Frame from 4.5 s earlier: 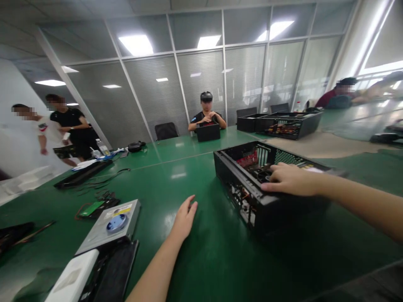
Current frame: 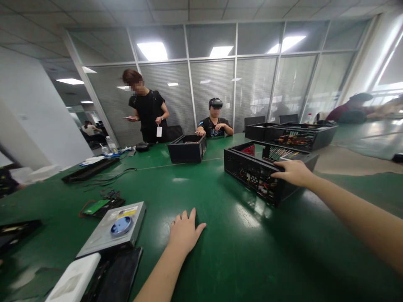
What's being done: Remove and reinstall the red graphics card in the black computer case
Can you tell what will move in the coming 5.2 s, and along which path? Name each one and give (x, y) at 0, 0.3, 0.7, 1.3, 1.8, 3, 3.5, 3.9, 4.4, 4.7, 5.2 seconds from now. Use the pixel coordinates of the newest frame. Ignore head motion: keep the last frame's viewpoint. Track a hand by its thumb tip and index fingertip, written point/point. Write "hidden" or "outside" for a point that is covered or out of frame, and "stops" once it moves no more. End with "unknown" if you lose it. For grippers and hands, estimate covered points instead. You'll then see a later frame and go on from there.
black open computer case: (188, 149) (188, 149) (188, 149) (188, 149) (188, 149) (188, 149) (188, 149) (188, 149) (188, 149) (188, 149) (268, 174)
black open computer case: (268, 172) (281, 200) (282, 242) (285, 252) (285, 252) (272, 238) (241, 205) (181, 151) stops
red graphics card: (249, 150) (249, 150) (241, 186) (237, 189) (237, 178) (186, 141) stops
left hand: (203, 222)/(194, 209) (198, 213)/(188, 204) (190, 211)/(182, 203) (201, 217)/(196, 202) (199, 217)/(193, 203) unknown
right hand: (272, 172)/(274, 164) (272, 227)/(272, 207) (244, 185)/(241, 176) (241, 179)/(234, 175) (246, 172)/(240, 166) (366, 270)/(346, 243) unknown

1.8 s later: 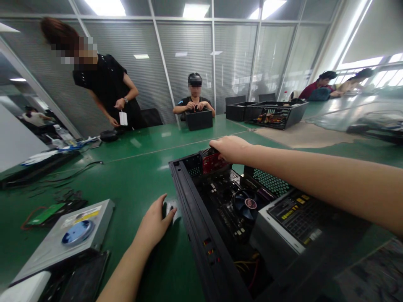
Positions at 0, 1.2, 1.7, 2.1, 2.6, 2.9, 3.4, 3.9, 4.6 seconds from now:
black open computer case: (199, 120) (199, 120) (199, 120) (199, 120) (199, 120) (199, 120) (240, 155) (244, 178) (250, 219)
black open computer case: (258, 231) (246, 219) (216, 191) (150, 138) stops
red graphics card: (221, 150) (221, 150) (221, 150) (221, 150) (221, 150) (221, 150) (221, 150) (221, 150) (213, 183)
red graphics card: (215, 162) (158, 126) (158, 126) (158, 126) (158, 126) (158, 126) (158, 126) hidden hidden
right hand: (220, 156)/(215, 149) (323, 231)/(309, 210) unknown

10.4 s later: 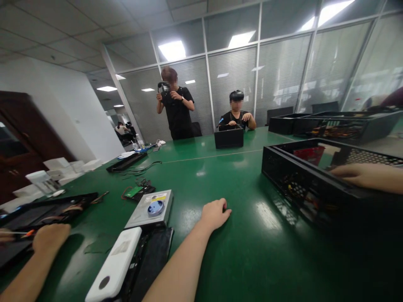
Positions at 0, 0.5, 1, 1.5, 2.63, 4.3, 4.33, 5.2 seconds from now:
black open computer case: hidden (353, 244) (349, 259) (349, 259) (349, 259) (273, 221) (272, 218) (249, 126)
red graphics card: (309, 155) (309, 155) (285, 186) (284, 185) (286, 187) (265, 169) stops
left hand: (230, 211)/(226, 210) (218, 198)/(217, 198) (219, 200)/(219, 198) (223, 202)/(223, 200) (226, 202)/(226, 201) (336, 274)/(389, 283) (336, 274)/(389, 283) (250, 196)/(241, 184)

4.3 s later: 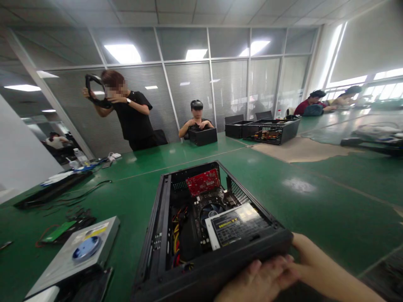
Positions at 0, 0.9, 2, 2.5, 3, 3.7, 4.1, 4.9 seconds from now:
black open computer case: (203, 136) (203, 136) (254, 249) (253, 245) (253, 245) (253, 245) (238, 229) (156, 162)
black open computer case: (213, 231) (197, 142) stops
red graphics card: hidden hidden (218, 197) (218, 193) (221, 193) (224, 189) (224, 189) hidden
left hand: (259, 269)/(286, 263) (199, 210)/(193, 198) (161, 210)/(165, 212) (168, 213)/(168, 214) (169, 214)/(168, 216) unknown
right hand: (280, 261)/(265, 233) (276, 239)/(268, 224) (214, 202)/(219, 190) (228, 187)/(225, 185) (231, 189)/(227, 187) (284, 178)/(283, 178) (287, 212)/(286, 207) (282, 210)/(282, 206)

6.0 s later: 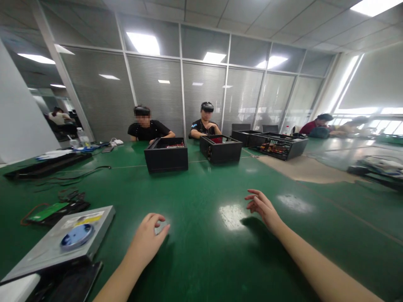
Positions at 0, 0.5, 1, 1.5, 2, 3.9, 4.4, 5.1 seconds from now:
black open computer case: (220, 149) (243, 175) (245, 178) (255, 245) (261, 256) (194, 173) (173, 152) (173, 152)
red graphics card: hidden (231, 156) (231, 156) (231, 156) (224, 193) (201, 155) hidden hidden
left hand: (169, 225)/(166, 224) (171, 214)/(173, 219) (153, 208)/(173, 217) (154, 210)/(168, 217) (156, 209)/(166, 218) (220, 201)/(225, 186) (186, 212)/(179, 197) (187, 238)/(188, 232)
right hand: (254, 198)/(249, 192) (259, 160)/(260, 158) (261, 170)/(257, 172) (262, 261)/(252, 229) (226, 193)/(223, 182) unknown

